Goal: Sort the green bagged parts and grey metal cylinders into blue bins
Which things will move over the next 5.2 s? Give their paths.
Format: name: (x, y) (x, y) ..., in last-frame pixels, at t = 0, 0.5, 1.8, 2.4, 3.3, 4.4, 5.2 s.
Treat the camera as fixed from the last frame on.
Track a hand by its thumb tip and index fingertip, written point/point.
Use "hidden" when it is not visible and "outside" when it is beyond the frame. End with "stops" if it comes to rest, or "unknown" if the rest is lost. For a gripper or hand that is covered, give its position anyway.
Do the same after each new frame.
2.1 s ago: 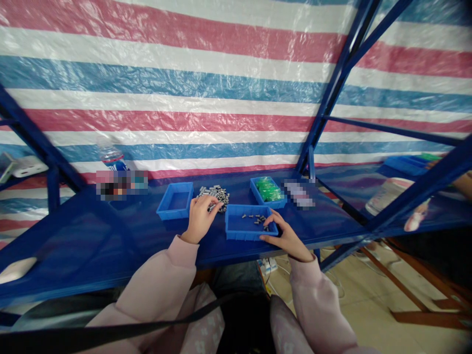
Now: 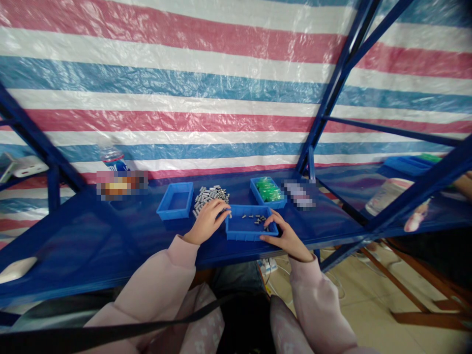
blue plastic bin with metal cylinders: (251, 222) (261, 212) (255, 226) (252, 224) (251, 223) stops
left hand: (229, 212)/(231, 210) (223, 212)/(228, 203) (226, 216)/(226, 218) (224, 206)/(226, 205) (221, 213)/(227, 203) (223, 208)/(225, 212) (221, 211)/(227, 199)
right hand: (261, 237)/(266, 228) (271, 228)/(286, 230) (266, 239)/(273, 232) (263, 238)/(266, 228) (262, 237)/(265, 227) stops

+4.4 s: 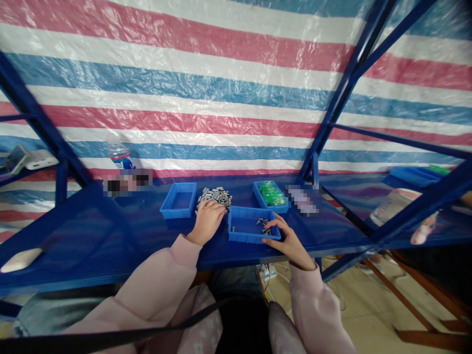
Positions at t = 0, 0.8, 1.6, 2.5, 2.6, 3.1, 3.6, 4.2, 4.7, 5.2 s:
left hand: (227, 210)/(228, 214) (224, 212)/(231, 201) (222, 215)/(226, 213) (223, 216)/(228, 210) (223, 216)/(228, 210) (222, 215)/(221, 214) (223, 214)/(221, 216) (235, 216)/(236, 214) (220, 213)/(223, 212) (221, 215)/(221, 214)

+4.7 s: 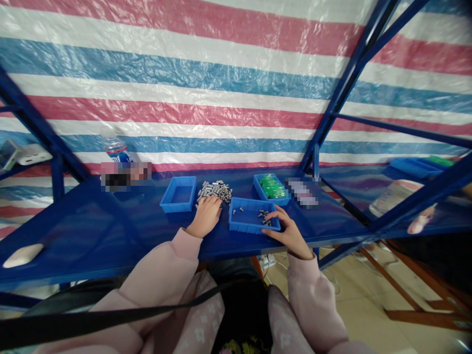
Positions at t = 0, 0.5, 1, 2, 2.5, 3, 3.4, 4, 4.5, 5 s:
blue plastic bin with metal cylinders: (254, 215) (254, 216) (254, 216) (254, 216) (255, 216) (263, 207) (261, 213) (256, 219) stops
left hand: (220, 206)/(224, 205) (222, 208)/(221, 207) (224, 210)/(221, 209) (232, 205)/(233, 199) (220, 208)/(222, 204) (219, 207)/(221, 203) (220, 207)/(220, 205) (220, 208)/(222, 209) (222, 208)/(226, 206) (222, 205)/(226, 204)
right hand: (263, 230)/(267, 220) (263, 230)/(266, 220) (263, 231)/(266, 220) (263, 231)/(267, 220) (263, 231)/(268, 222) (272, 225)/(285, 228) (269, 230)/(282, 230) (265, 232)/(271, 225) (265, 232)/(268, 221) (265, 233)/(268, 220)

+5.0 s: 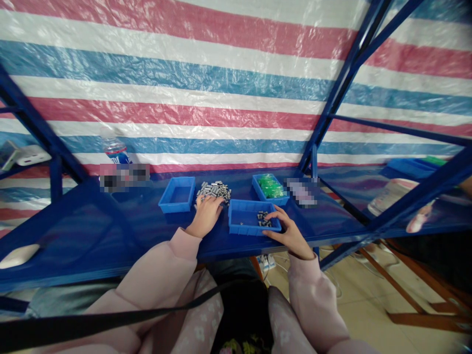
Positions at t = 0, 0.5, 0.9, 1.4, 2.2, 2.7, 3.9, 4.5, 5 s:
left hand: (220, 205)/(225, 203) (228, 202)/(230, 194) (231, 205)/(233, 197) (227, 203)/(228, 194) (218, 205)/(219, 207) (226, 201)/(225, 201) (231, 207)/(238, 201) (218, 212)/(231, 201) (225, 211)/(234, 204)

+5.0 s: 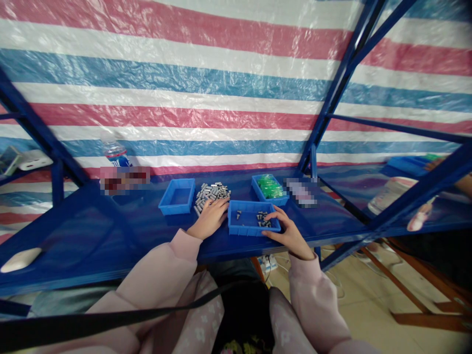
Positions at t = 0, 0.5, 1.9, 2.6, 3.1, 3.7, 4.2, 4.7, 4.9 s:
left hand: (225, 212)/(233, 205) (225, 210)/(227, 209) (222, 212)/(235, 206) (223, 208)/(228, 208) (223, 200)/(226, 196) (232, 209)/(236, 199) (223, 202)/(231, 198) (221, 210)/(229, 207) (221, 210)/(225, 212)

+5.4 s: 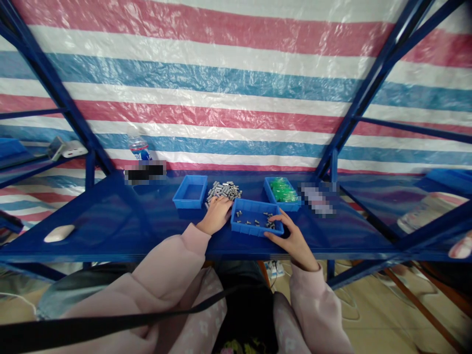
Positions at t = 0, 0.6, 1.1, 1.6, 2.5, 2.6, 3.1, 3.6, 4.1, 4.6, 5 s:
left hand: (231, 209)/(234, 209) (230, 207)/(235, 208) (236, 199)/(237, 194) (241, 205)/(242, 194) (234, 201)/(240, 196) (232, 200)/(238, 195) (231, 209)/(239, 201) (232, 209)/(240, 201) (232, 207)/(236, 209) stops
right hand: (266, 232)/(270, 222) (266, 232)/(269, 222) (266, 232)/(270, 222) (266, 232)/(269, 221) (267, 231)/(275, 207) stops

